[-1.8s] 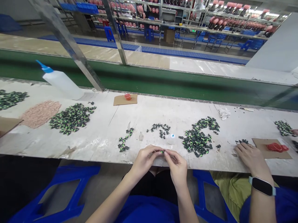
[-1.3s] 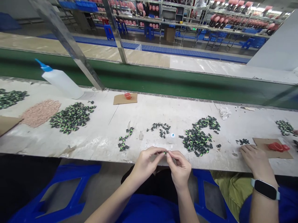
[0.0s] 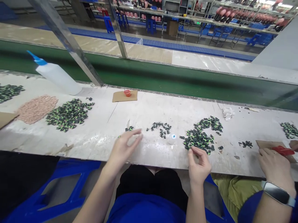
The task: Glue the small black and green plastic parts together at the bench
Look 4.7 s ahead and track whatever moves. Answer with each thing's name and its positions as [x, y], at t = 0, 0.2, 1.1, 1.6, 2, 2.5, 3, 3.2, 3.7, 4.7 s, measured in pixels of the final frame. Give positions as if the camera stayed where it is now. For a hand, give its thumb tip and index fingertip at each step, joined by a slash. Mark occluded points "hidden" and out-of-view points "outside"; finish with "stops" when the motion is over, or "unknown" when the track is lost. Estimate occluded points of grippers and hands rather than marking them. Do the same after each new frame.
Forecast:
small glue bottle with blue tip: [173, 139] [173, 139] [186, 152] [177, 149] [176, 148] [175, 148] [176, 149] [175, 149] [185, 146] [174, 140]
left hand: [142, 137]/[143, 130] [128, 127]/[128, 124] [158, 149]/[163, 145] [157, 148]/[159, 136] [157, 149]/[159, 137] [157, 148]/[159, 137] [157, 148]/[159, 137] [157, 148]/[159, 138] [157, 149]/[160, 139] [161, 149]/[164, 144]
right hand: [189, 150]/[189, 150] [188, 145]/[190, 141] [186, 151]/[185, 148] [175, 144]/[176, 149] [174, 145]/[175, 149] [174, 144]/[175, 149] [174, 144]/[175, 150] [174, 145]/[175, 150] [185, 145]/[185, 145] [167, 151]/[165, 150]

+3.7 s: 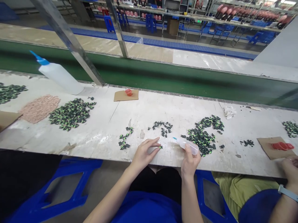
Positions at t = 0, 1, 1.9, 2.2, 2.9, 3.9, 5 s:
small glue bottle with blue tip: [187, 145] [176, 138] [176, 138] [176, 138] [176, 138] [176, 138] [176, 149]
black and green plastic part: [161, 147] hidden [164, 151] [166, 152] [169, 153] hidden hidden
left hand: [159, 148]/[161, 138] [163, 148]/[166, 142] [161, 151]/[165, 150] [164, 153]/[165, 152] [167, 153]/[169, 151] [128, 128]/[134, 121] [157, 149]/[158, 140]
right hand: [186, 144]/[187, 144] [169, 150]/[167, 149] [166, 152]/[165, 151] [167, 154]/[166, 154] [171, 155]/[172, 149] [174, 141]/[180, 133] [174, 145]/[175, 153]

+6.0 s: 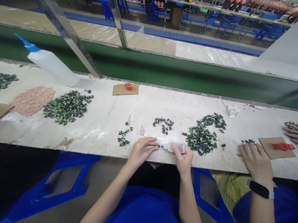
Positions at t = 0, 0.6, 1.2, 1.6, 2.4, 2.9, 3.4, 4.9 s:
small glue bottle with blue tip: [175, 147] [175, 148] [183, 147] [180, 136] stops
tiny black plastic piece: hidden hidden hidden hidden [169, 142] [165, 147] [164, 147] hidden
left hand: [158, 147]/[157, 141] [158, 147]/[157, 141] [158, 147]/[158, 142] [155, 132]/[157, 131] [166, 145]/[170, 146] [155, 145]/[160, 145] [161, 148]/[165, 148] [131, 128]/[131, 130]
right hand: [175, 148]/[174, 148] [174, 144]/[174, 150] [180, 144]/[180, 147] [175, 137]/[185, 135] [169, 144]/[168, 142] [166, 148]/[165, 144] [165, 149]/[163, 147] [186, 142]/[193, 135]

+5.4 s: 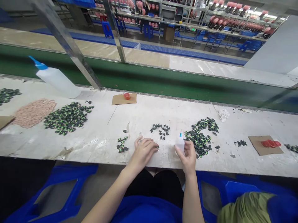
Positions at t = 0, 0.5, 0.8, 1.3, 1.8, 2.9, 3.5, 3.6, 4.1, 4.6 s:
small glue bottle with blue tip: [180, 144] [178, 151] [175, 151] [176, 151] [175, 151] [173, 142] stops
black and green plastic part: [157, 148] [160, 150] [160, 151] [159, 150] [160, 150] [159, 151] [158, 151] [158, 151] [162, 152] [163, 154]
left hand: [155, 148]/[158, 148] [158, 150]/[159, 149] [158, 151]/[159, 149] [159, 151]/[159, 149] [158, 150]/[159, 150] [161, 138]/[162, 139] [161, 151]/[163, 150] [158, 151]/[160, 148] [159, 153]/[161, 152] [163, 156]/[164, 154]
right hand: [176, 148]/[180, 144] [175, 147]/[176, 154] [173, 147]/[173, 154] [174, 146]/[176, 155] [174, 146]/[175, 156] [168, 143]/[179, 138] [168, 151]/[168, 151] [169, 151]/[170, 150] [166, 152]/[166, 150] [166, 156]/[166, 154]

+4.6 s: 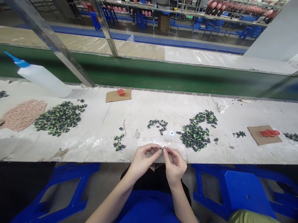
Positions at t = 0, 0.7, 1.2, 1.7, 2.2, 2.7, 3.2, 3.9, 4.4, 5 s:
small glue bottle with blue tip: [171, 136] [171, 136] [171, 136] [171, 136] [171, 136] [171, 136] [173, 141] [175, 145] [170, 146] [169, 146]
black and green plastic part: [162, 149] [166, 153] [165, 154] [166, 153] hidden hidden hidden hidden hidden hidden
left hand: [161, 151]/[162, 149] [162, 153]/[166, 153] [161, 152]/[168, 154] [160, 152]/[167, 154] [146, 143]/[148, 135] [122, 126]/[126, 127] [155, 149]/[156, 149] [152, 147]/[153, 144] stops
right hand: [164, 151]/[164, 149] [166, 154]/[168, 146] [165, 155]/[167, 148] [166, 155]/[165, 156] [188, 146]/[187, 144] [169, 138]/[172, 133] [169, 143]/[173, 141] [174, 145]/[176, 145] [170, 146]/[172, 147] [169, 145]/[172, 147]

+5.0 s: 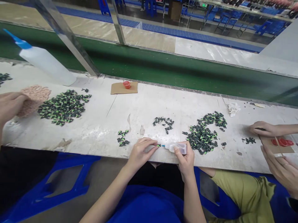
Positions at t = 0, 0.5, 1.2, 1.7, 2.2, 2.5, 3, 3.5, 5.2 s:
small glue bottle with blue tip: [176, 148] [176, 148] [187, 142] [179, 140] [179, 140] [179, 140] [179, 140] [179, 140] hidden
black and green plastic part: [159, 146] [159, 145] [159, 146] [158, 146] [158, 145] [159, 145] [162, 148] [166, 152] hidden
tiny black plastic piece: hidden hidden hidden hidden [163, 144] [168, 149] [164, 147] hidden hidden
left hand: [157, 146]/[158, 144] [157, 146]/[158, 144] [158, 148]/[159, 144] [153, 123]/[155, 122] [160, 142]/[162, 144] [159, 147]/[161, 146] [159, 147]/[162, 148] [164, 154]/[167, 152] [135, 133]/[139, 136]
right hand: [175, 147]/[177, 149] [175, 147]/[177, 149] [183, 146]/[190, 145] [175, 143]/[190, 136] [167, 151]/[161, 146] [170, 151]/[166, 146] [165, 150]/[162, 148] [168, 155]/[167, 152] unknown

